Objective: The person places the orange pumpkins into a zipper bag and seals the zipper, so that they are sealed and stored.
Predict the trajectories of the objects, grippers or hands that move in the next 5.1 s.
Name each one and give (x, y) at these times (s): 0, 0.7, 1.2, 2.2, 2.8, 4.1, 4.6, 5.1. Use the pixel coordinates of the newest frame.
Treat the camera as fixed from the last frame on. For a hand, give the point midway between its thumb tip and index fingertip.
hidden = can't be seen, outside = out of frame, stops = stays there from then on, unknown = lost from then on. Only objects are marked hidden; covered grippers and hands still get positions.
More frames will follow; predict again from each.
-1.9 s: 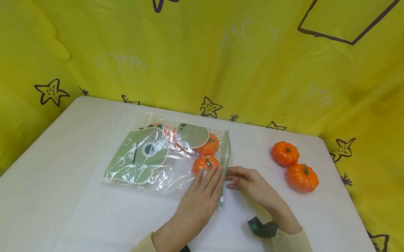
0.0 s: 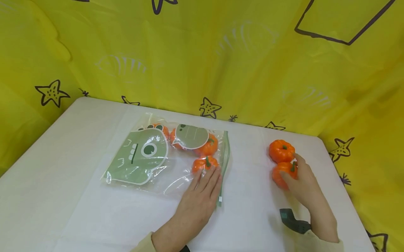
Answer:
small orange pumpkin: (285, 174) (265, 183) (253, 183) (247, 181) (247, 180) (241, 178) (234, 174) (228, 176)
right hand: (292, 163) (267, 178) (254, 181) (251, 179) (251, 178) (245, 177) (237, 175) (230, 177)

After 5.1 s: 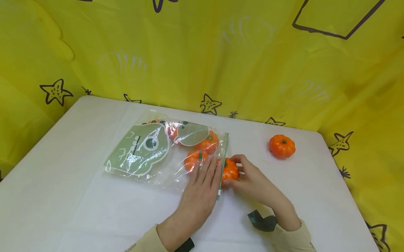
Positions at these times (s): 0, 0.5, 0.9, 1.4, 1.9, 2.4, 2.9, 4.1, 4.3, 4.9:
small orange pumpkin: (228, 171) (225, 172) (221, 170) (210, 166) (202, 164) stops
small orange pumpkin: (282, 147) (282, 147) (282, 147) (282, 147) (282, 147) (282, 147) (282, 147) (271, 149) (267, 149) (263, 156)
right hand: (231, 172) (232, 174) (236, 180) (232, 179) (230, 180) (236, 178) (272, 153) (277, 153) (272, 151) (266, 155)

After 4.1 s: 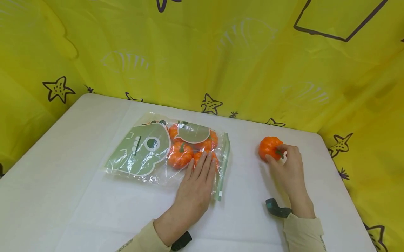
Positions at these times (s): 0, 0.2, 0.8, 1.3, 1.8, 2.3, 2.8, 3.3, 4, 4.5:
small orange pumpkin: (271, 149) (267, 149) (263, 156) (249, 164) (243, 168) (235, 170) (231, 171) (227, 171) (222, 169) (220, 169)
right hand: (277, 153) (272, 151) (266, 155) (253, 163) (247, 167) (238, 171) (236, 171) (231, 171) (226, 169) (234, 175)

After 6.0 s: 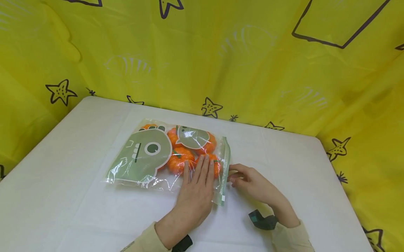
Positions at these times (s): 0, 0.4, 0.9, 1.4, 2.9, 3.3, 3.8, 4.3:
small orange pumpkin: (209, 167) (206, 167) (207, 169) (205, 169) (200, 167) (198, 168) (195, 165) (195, 165)
right hand: (230, 176) (228, 176) (225, 169) (226, 173) (222, 179) (221, 181) (221, 181) (230, 189)

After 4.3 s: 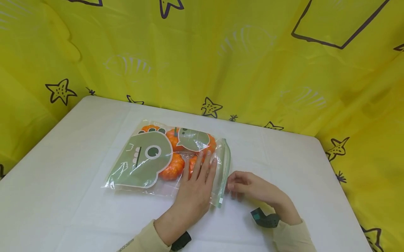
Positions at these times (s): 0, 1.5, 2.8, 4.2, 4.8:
clear zipper bag with green cartoon print: (170, 160) (166, 160) (166, 159) (177, 168) (177, 169)
left hand: (214, 177) (219, 178) (217, 180) (228, 193) (229, 195)
right hand: (230, 188) (220, 192) (223, 193) (230, 171) (231, 160)

